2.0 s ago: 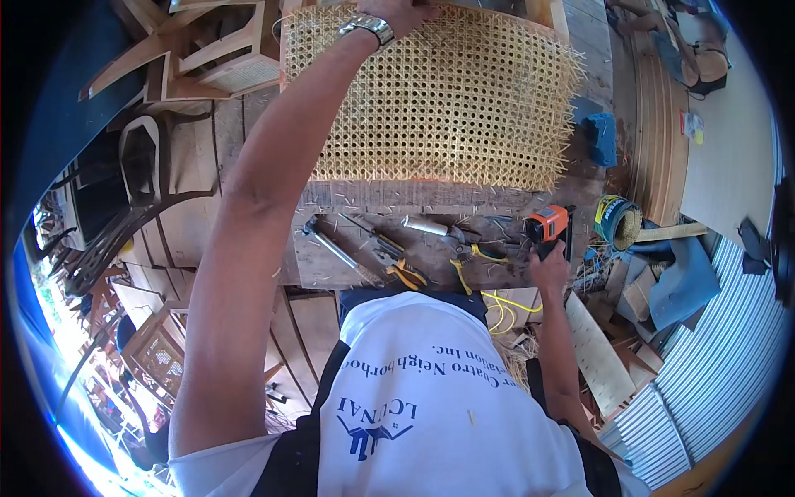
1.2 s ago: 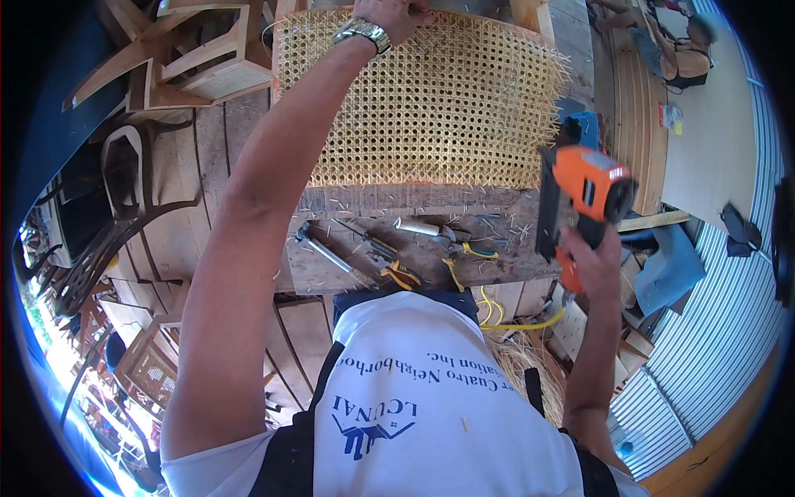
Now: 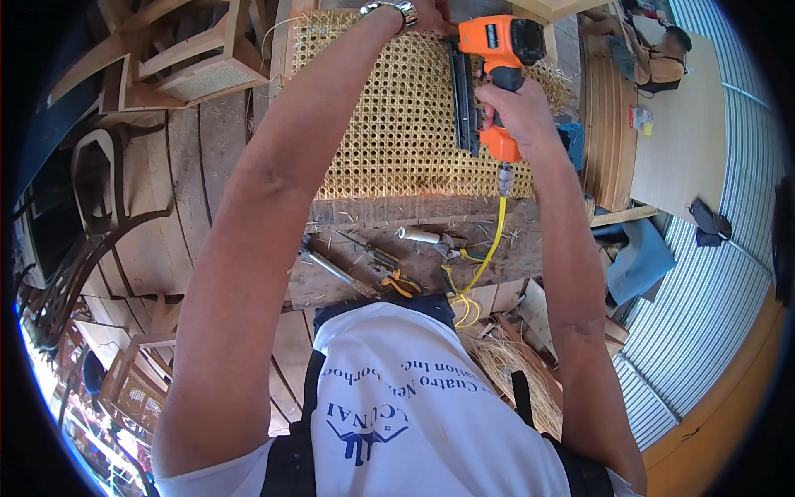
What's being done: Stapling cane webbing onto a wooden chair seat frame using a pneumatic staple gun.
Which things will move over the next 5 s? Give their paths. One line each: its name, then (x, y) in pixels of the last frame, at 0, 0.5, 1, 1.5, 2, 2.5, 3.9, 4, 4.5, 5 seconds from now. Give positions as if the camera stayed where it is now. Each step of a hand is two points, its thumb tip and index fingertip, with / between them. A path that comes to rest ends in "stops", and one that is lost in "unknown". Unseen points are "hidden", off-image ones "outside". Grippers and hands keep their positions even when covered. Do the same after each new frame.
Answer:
orange pneumatic staple gun: (493, 77) (486, 71) (484, 71) (519, 135) (512, 86) (508, 80) (553, 248) (550, 243) (528, 220) (525, 217)
left hand: (447, 40)/(436, 9) (440, 31)/(437, 19) (447, 32)/(442, 20) (451, 35)/(437, 21) (461, 38)/(436, 20) (460, 34)/(436, 19) (434, 31)/outside (429, 41)/outside (496, 160)/(466, 117) (491, 170)/(460, 134)
right hand: (477, 91)/(477, 83) (473, 91)/(478, 95) (469, 90)/(470, 92) (504, 156)/(508, 144) (498, 105)/(500, 101) (493, 98)/(496, 97) (542, 258)/(552, 244) (540, 253)/(554, 240) (505, 233)/(532, 219) (502, 232)/(529, 215)

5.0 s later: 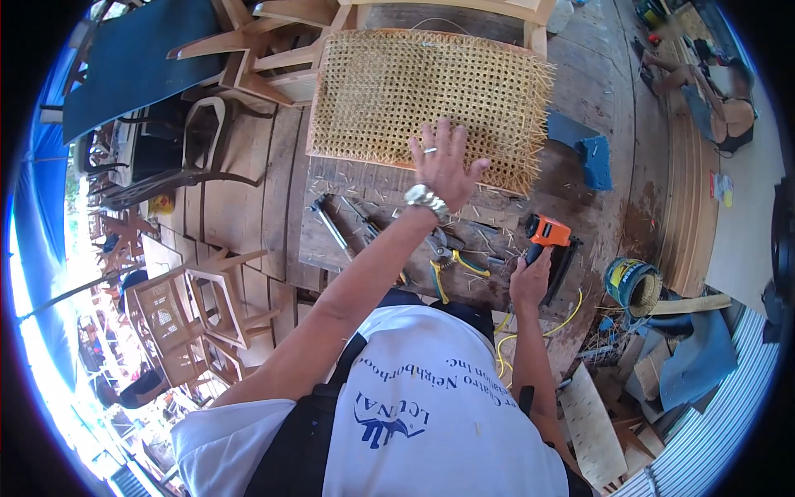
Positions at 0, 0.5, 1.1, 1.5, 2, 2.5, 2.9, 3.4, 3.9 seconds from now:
left hand: (483, 163)/(455, 128) (374, 196)/(347, 167) (383, 189)/(368, 155) (326, 75)/(315, 65) (369, 42)/(360, 26) (348, 54)/(330, 27) (304, 114)/(303, 115) (297, 136)/(303, 138) (298, 180)/(303, 187)
right hand: (521, 259)/(553, 245) (525, 264)/(558, 249) (440, 215)/(463, 187) (486, 251)/(508, 236) (466, 275)/(477, 265) (477, 275)/(487, 265) (454, 254)/(462, 245) (227, 203)/(231, 182) (348, 214)/(357, 203)

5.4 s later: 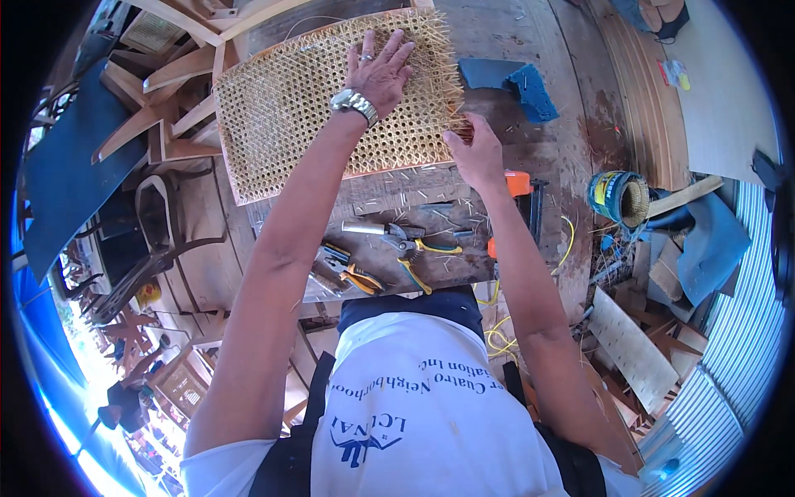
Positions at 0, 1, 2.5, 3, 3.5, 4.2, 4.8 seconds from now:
left hand: (408, 70)/(409, 43) (424, 49)/(417, 31) (420, 18)/(413, 16) (422, 20)/(415, 17) (423, 16)/(416, 13) (429, 17)/(420, 12) (434, 21)/(428, 13)
right hand: (448, 133)/(464, 116) (448, 137)/(463, 132) (443, 156)/(452, 171) (447, 156)/(456, 173) (454, 159)/(473, 143) (490, 247)/(528, 222) (523, 224)/(547, 203)

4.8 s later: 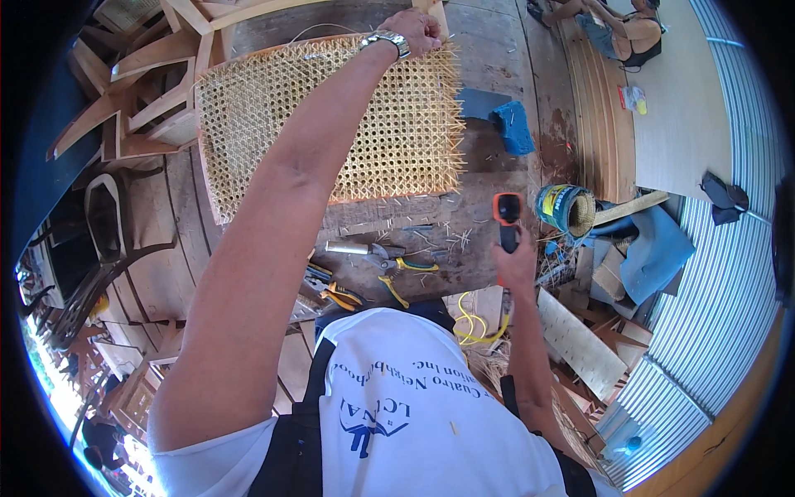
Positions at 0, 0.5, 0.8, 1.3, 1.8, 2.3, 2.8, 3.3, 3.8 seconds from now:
orange pneumatic staple gun: (507, 227) (489, 101) (478, 74) (466, 71) (458, 73) (509, 280) (491, 249) (467, 243) (456, 251)
left hand: (437, 44)/(431, 34) (442, 46)/(435, 36) (446, 48)/(436, 39) (448, 46)/(438, 36) (445, 44)/(435, 34) (429, 64)/(428, 35) (243, 241)/(221, 232) (220, 159)/(218, 154) (230, 196)/(224, 185)
right hand: (496, 244)/(517, 225) (485, 123)/(491, 120) (477, 98)/(478, 91) (466, 96)/(470, 89) (464, 100)/(467, 92) (500, 290)/(506, 282) (485, 262)/(503, 246) (466, 262)/(485, 234) (397, 272)/(406, 248)

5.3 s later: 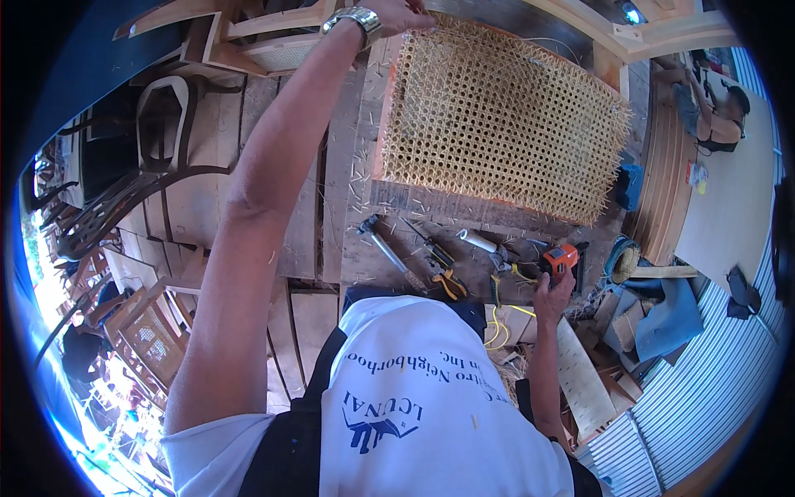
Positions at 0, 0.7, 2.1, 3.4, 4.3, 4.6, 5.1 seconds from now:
orange pneumatic staple gun: (560, 265) (560, 266) (566, 312) (593, 251) (469, 55) (462, 51) (451, 53)
left hand: (438, 26)/(419, 12) (425, 17)/(421, 9) (423, 19)/(436, 2) (433, 15)/(425, 6) (430, 12)/(428, 10) stops
right hand: (546, 276)/(565, 262) (543, 277)/(570, 266) (561, 321)/(564, 311) (584, 253)/(587, 245) (461, 58)/(468, 62) (456, 58)/(461, 64) (448, 57)/(456, 59)

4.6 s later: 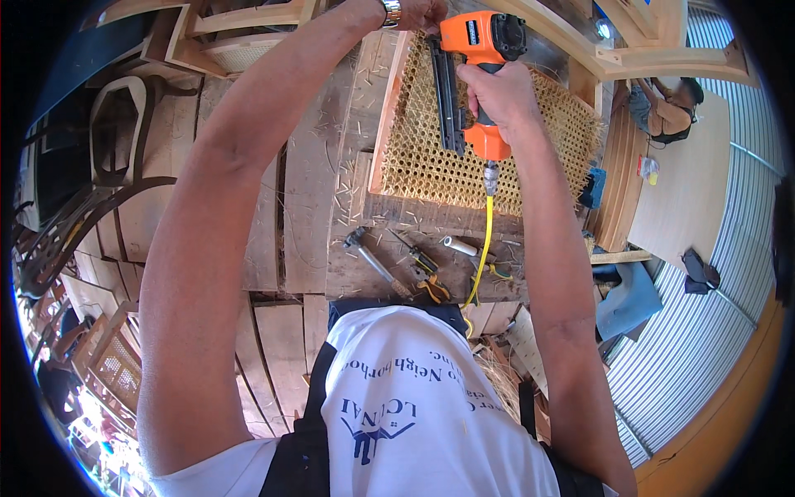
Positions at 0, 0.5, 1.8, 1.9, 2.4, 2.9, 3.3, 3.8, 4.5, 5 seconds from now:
orange pneumatic staple gun: (478, 72) (464, 71) (481, 51) (475, 49) (470, 75) (523, 268) (530, 278) (505, 263) (520, 260) (514, 266)
left hand: (429, 23)/(424, 19) (425, 22)/(426, 19) (414, 38)/(403, 39) (413, 38)/(403, 39) (379, 48)/(377, 55) (384, 150)/(364, 141) (383, 161)/(364, 144) (375, 154)/(383, 119) (338, 264)/(321, 240) (302, 325)/(308, 326)
right hand: (465, 75)/(467, 81) (454, 72)/(459, 74) (480, 67)/(479, 49) (478, 66)/(477, 50) (470, 96)/(474, 73) (510, 279)/(515, 265) (515, 280)/(522, 274) (485, 275)/(513, 258) (502, 268)/(522, 261) (530, 245)/(543, 238)

